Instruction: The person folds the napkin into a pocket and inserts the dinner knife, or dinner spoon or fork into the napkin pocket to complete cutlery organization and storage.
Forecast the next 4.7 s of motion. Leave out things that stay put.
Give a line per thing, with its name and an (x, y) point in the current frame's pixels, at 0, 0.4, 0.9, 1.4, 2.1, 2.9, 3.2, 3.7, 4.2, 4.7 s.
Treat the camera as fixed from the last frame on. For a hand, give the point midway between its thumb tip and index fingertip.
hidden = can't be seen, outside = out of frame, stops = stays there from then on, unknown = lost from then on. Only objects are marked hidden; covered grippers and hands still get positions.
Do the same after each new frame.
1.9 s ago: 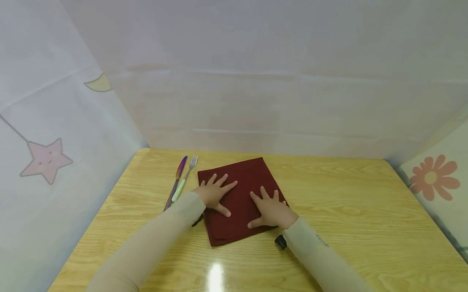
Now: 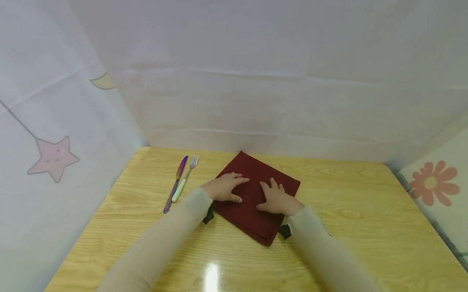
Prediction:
left hand: (239, 191) (234, 196) (235, 199) (237, 198) (238, 198) (264, 212) (265, 212) (258, 205) (248, 182) (230, 165)
right hand: (253, 194) (246, 205) (251, 198) (251, 194) (276, 179) (277, 189) (275, 183) (274, 176) (276, 170) (269, 166)

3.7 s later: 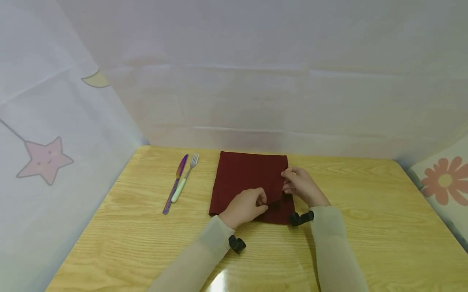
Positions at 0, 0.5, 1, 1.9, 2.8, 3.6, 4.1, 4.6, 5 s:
left hand: (260, 206) (249, 182) (230, 165) (218, 166) (217, 162) (242, 190) (230, 198) (210, 208) (203, 212)
right hand: (276, 175) (279, 169) (271, 165) (258, 163) (259, 161) (252, 180) (256, 173) (259, 171) unknown

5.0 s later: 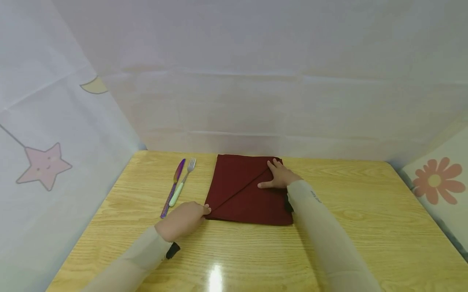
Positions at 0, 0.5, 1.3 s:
left hand: (201, 215) (199, 181) (208, 161)

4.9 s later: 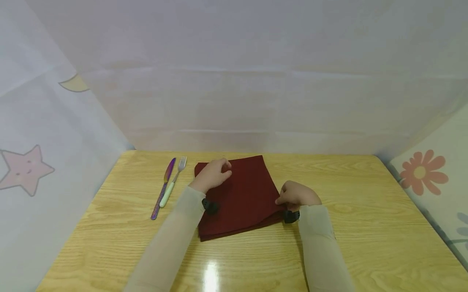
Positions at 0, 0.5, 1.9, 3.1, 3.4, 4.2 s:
dark red cloth napkin: hidden (237, 196) (240, 193) (245, 193) stops

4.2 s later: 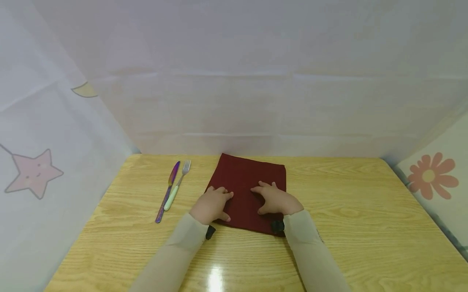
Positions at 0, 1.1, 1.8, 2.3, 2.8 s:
dark red cloth napkin: (249, 192) (247, 187) (246, 186) (246, 186) (247, 183)
left hand: (226, 207) (228, 204) (218, 210) (207, 211) (212, 198)
right hand: (249, 202) (252, 193) (254, 194) (265, 213) (262, 212)

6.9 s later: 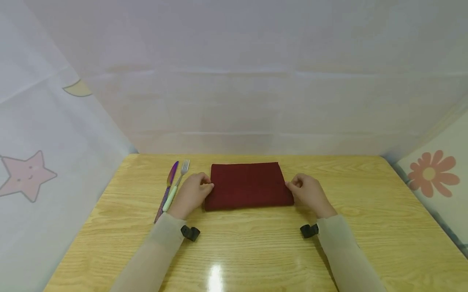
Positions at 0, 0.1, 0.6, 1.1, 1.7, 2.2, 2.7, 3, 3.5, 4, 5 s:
left hand: (208, 186) (215, 187) (239, 213) (232, 212) (216, 193) (206, 184) (206, 181) (208, 186) stops
right hand: (281, 187) (275, 187) (246, 214) (256, 212) (266, 204) (272, 183) (274, 180) (272, 183) (272, 185) (275, 182) (277, 179)

